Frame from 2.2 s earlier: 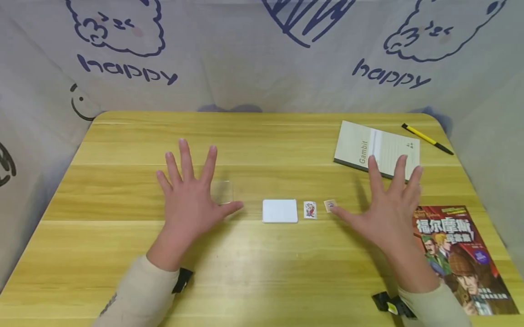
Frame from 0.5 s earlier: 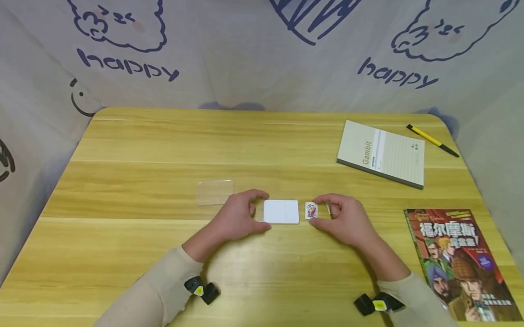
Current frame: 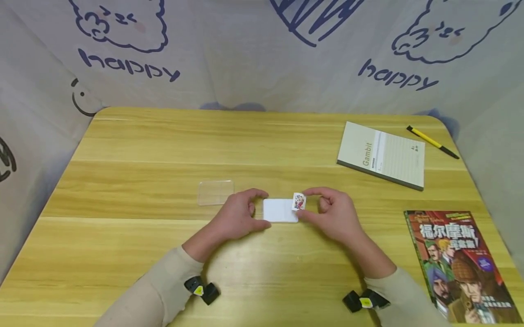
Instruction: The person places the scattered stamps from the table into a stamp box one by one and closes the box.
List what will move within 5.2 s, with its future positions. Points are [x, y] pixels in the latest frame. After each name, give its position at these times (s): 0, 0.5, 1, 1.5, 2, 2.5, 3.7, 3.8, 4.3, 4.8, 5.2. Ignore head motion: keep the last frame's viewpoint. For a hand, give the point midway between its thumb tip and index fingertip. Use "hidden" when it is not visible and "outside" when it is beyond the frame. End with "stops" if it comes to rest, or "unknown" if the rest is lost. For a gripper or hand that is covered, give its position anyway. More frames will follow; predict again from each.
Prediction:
white stamp with red design: [299, 202] [281, 203] [277, 205] stops
small tan stamp: [333, 209] [333, 209] [333, 209] [333, 209] [333, 209] [333, 208] [324, 205] [319, 205] [301, 207] [294, 205] [292, 207]
right hand: [296, 202] [280, 202] [276, 204] [276, 205] [311, 204] [326, 206] [321, 203] [316, 202] [297, 205] [291, 205] [289, 204]

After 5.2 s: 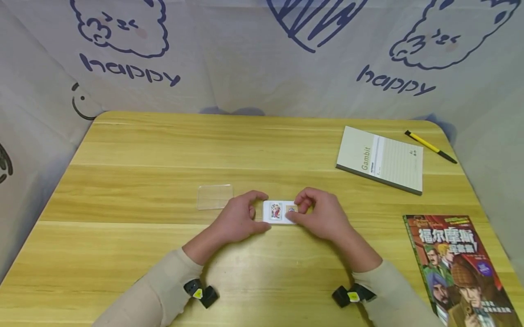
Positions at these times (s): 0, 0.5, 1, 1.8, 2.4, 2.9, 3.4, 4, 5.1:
clear plastic lid: [215, 197] [215, 197] [215, 197] [215, 197] [217, 196] [253, 188] [280, 201] [280, 210] [280, 212]
left hand: [267, 210] [267, 210] [265, 210] [205, 197] [207, 198] [240, 191] [265, 202] [267, 209] [266, 211]

